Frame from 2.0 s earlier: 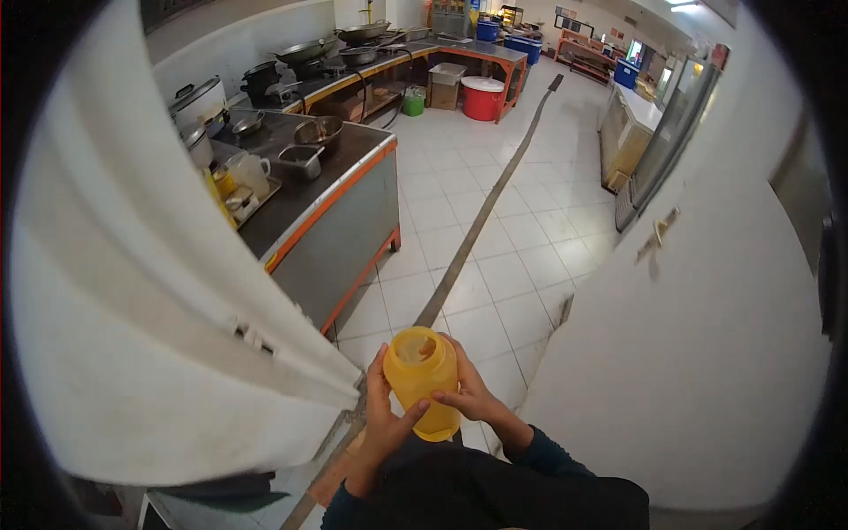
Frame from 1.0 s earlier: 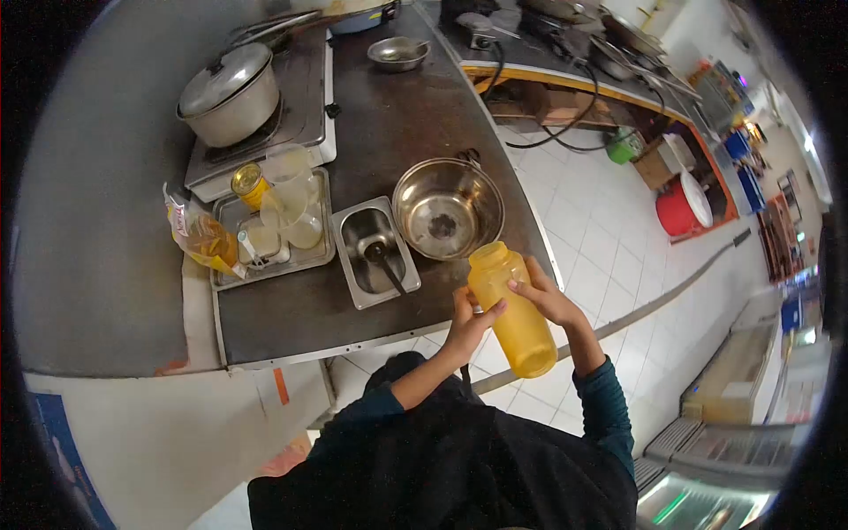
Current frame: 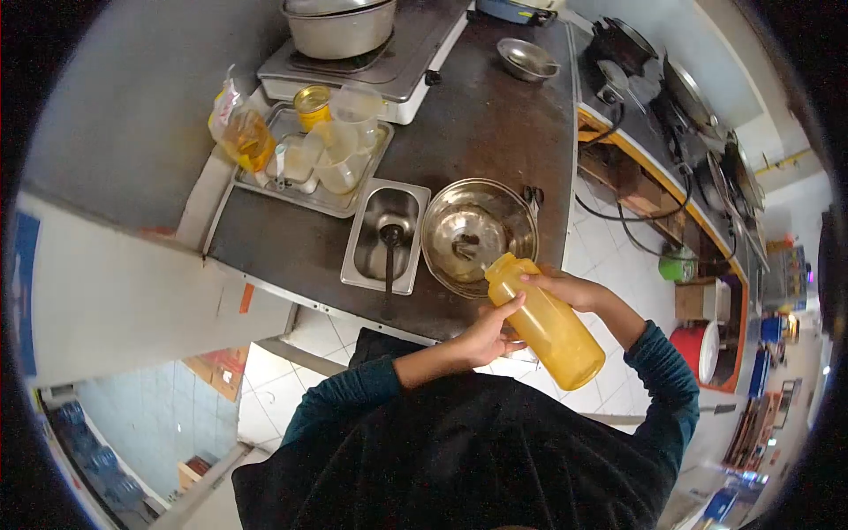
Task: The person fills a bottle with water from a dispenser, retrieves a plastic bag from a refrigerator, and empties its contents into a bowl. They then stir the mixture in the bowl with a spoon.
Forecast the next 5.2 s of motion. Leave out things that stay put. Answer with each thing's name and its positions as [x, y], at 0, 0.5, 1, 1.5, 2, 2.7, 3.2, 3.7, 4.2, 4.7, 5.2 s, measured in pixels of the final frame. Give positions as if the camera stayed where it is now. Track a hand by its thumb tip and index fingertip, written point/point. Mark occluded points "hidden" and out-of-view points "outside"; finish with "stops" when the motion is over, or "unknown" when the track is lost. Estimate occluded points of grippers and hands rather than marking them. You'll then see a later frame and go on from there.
yellow plastic bottle: [546, 323] [579, 266] [579, 233] [577, 238] [584, 244] [254, 398] [158, 413] [109, 351] [96, 297] [96, 218] [139, 124]
left hand: [520, 294]/[525, 302] [528, 262]/[549, 270] [504, 252]/[542, 256] [499, 258]/[547, 267] [499, 262]/[541, 268] [227, 467]/[199, 431] [126, 446]/[106, 418] [74, 370]/[65, 354] [61, 299]/[59, 277] [67, 210]/[68, 190] [101, 117]/[107, 97]
right hand: [523, 276]/[511, 282] [536, 248]/[536, 251] [529, 218]/[532, 244] [550, 247]/[539, 256] [545, 242]/[541, 259] [225, 469]/[182, 428] [125, 445]/[105, 412] [75, 368]/[66, 347] [64, 300]/[63, 274] [70, 212]/[76, 192] [109, 115]/[116, 101]

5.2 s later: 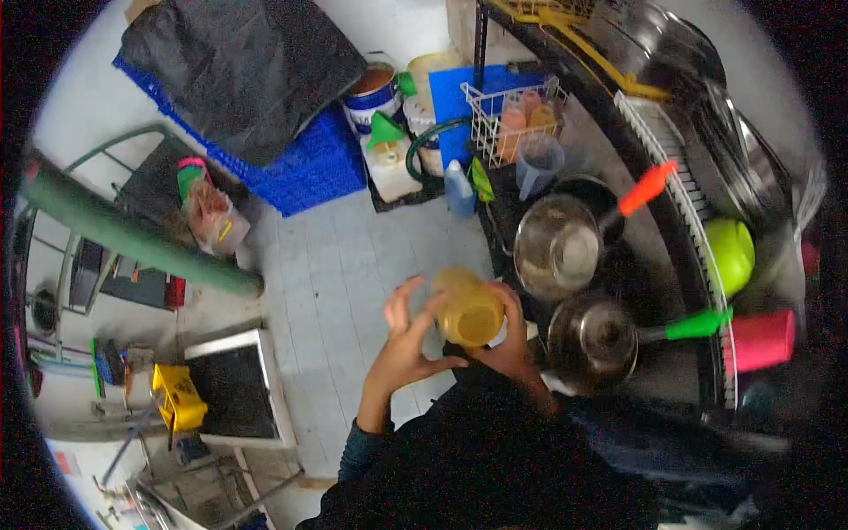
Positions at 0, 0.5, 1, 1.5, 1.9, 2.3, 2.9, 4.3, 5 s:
yellow plastic bottle: [466, 310] [521, 109] [505, 119] [493, 127] [493, 127] [493, 127] hidden hidden hidden
left hand: [461, 358]/[447, 295] [380, 192]/[375, 163] [374, 100]/[383, 89] [407, 173]/[431, 175] [359, 265]/[380, 278] [453, 405]/[475, 407] outside [766, 384]/[767, 386] [770, 343]/[767, 342]
right hand: [463, 337]/[494, 287] [491, 92]/[523, 87] [470, 117]/[496, 111] [338, 299]/[339, 314] [334, 337]/[336, 342] [394, 424]/[396, 428] outside [755, 429]/[752, 428] [771, 400]/[768, 402]

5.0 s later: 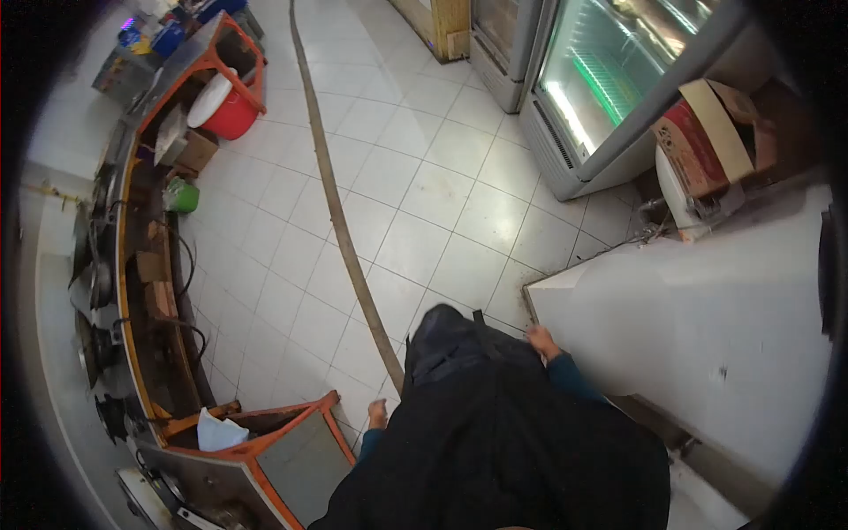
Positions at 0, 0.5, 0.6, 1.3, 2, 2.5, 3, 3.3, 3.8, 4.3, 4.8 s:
glass refrigerator door: [620, 73] [620, 73] [620, 73] [668, 17] outside [642, 30] hidden hidden hidden hidden hidden
left hand: [386, 396]/[386, 398] [314, 200]/[315, 205] [314, 137]/[315, 143] [414, 46]/[414, 50] [444, 8]/[442, 11] [502, 10]/[506, 14] outside unknown
right hand: [524, 332]/[527, 331] [497, 142]/[500, 141] [515, 113]/[518, 112] outside outside outside/[485, 19] outside outside unknown

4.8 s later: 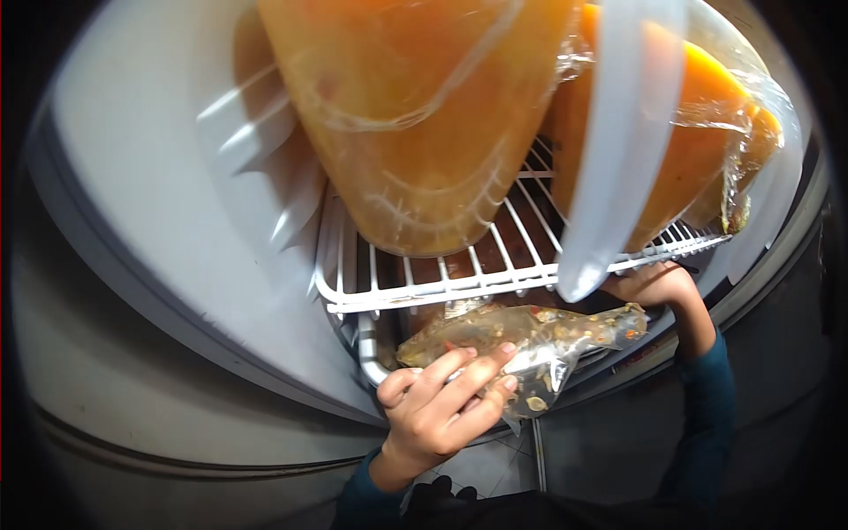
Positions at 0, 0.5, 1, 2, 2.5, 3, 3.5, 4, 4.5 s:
glass refrigerator door: [762, 371] [762, 371] [762, 371] [762, 371] [702, 489] [686, 431] [540, 398] [540, 398] hidden
clear plastic bag of orange sauce: hidden hidden hidden [647, 498] [566, 500] outside hidden hidden hidden
gray plastic tub: [497, 338] [496, 336] [509, 321] [530, 330] [530, 330] [530, 330] hidden hidden hidden
clear bag of sliced seasonings: [523, 344] [513, 347] [532, 350] [563, 336] [563, 336] [563, 336] hidden hidden hidden
left hand: [501, 387]/[501, 386] [499, 388]/[500, 390] [495, 392]/[505, 385] [597, 495]/[614, 458] [558, 499]/[567, 492] outside unknown
right hand: [592, 283]/[584, 273] [564, 297]/[562, 292] [603, 227]/[590, 223] [661, 521]/[661, 512] unknown

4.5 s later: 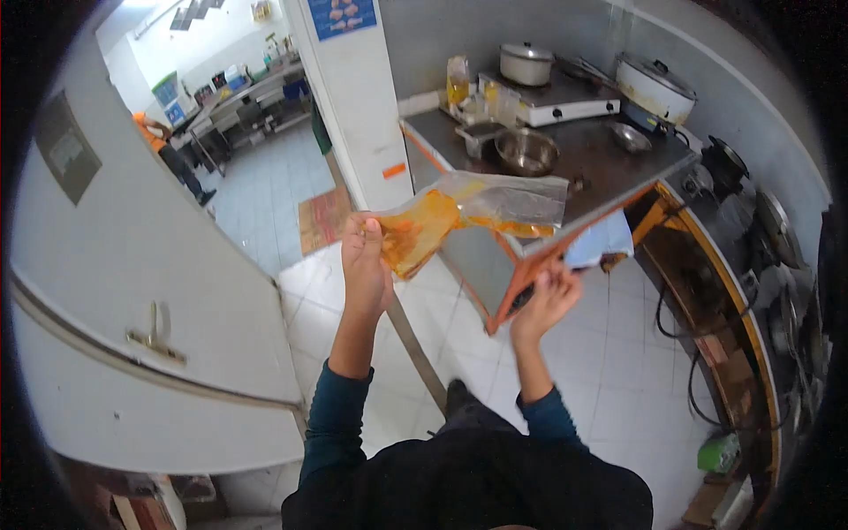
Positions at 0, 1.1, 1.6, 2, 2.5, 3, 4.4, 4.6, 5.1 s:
clear plastic bag of orange sauce: [461, 220] [506, 133] [533, 124] [528, 127] [527, 122] [529, 116] [546, 126] [546, 118] [521, 96]
left hand: [368, 219]/[381, 218] [495, 141]/[494, 133] [522, 131]/[524, 133] [522, 136]/[523, 135] [513, 122]/[506, 118] [517, 109]/[526, 113] [535, 110]/[536, 118] [532, 102]/[533, 109] [504, 103]/[509, 99]
right hand: [533, 273]/[553, 260] [532, 147]/[526, 145] [552, 128]/[553, 130] [549, 127]/[555, 131] [531, 131]/[537, 128] [541, 127]/[543, 128] [557, 128]/[563, 128] [557, 120]/[563, 118] [529, 94]/[528, 85]

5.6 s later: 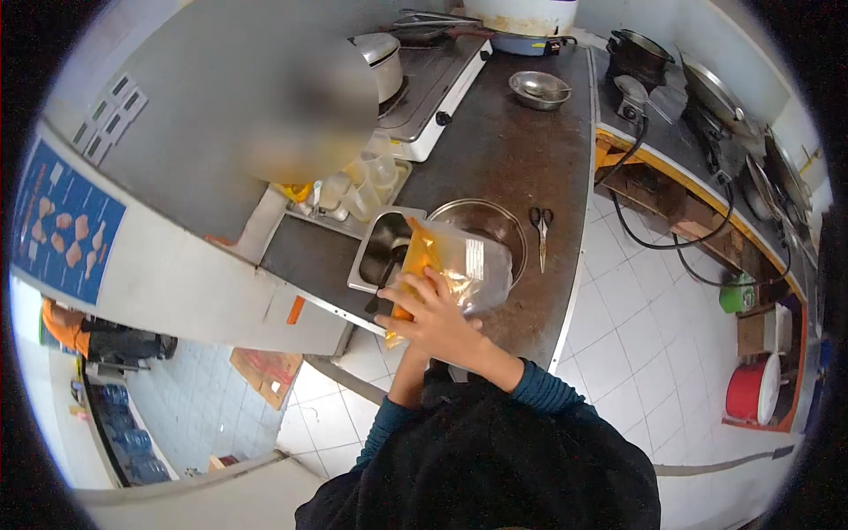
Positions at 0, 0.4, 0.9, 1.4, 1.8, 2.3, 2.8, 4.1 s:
clear plastic bag of orange sauce: [448, 272] [366, 310] [217, 395] [172, 408] [147, 418] [139, 428] [148, 466] hidden
left hand: [447, 293]/[436, 271] [377, 333]/[374, 313] [237, 398]/[232, 386] [184, 427]/[185, 426] [151, 428]/[152, 429] [166, 458]/[169, 458] [166, 473]/[170, 474] [198, 402]/[203, 400]
right hand: [403, 330]/[381, 320] [361, 413]/[333, 381] [230, 411]/[210, 360] [174, 416]/[171, 405] [151, 418]/[147, 410] [141, 423]/[137, 418] [145, 459]/[145, 458] [209, 443]/[214, 446]

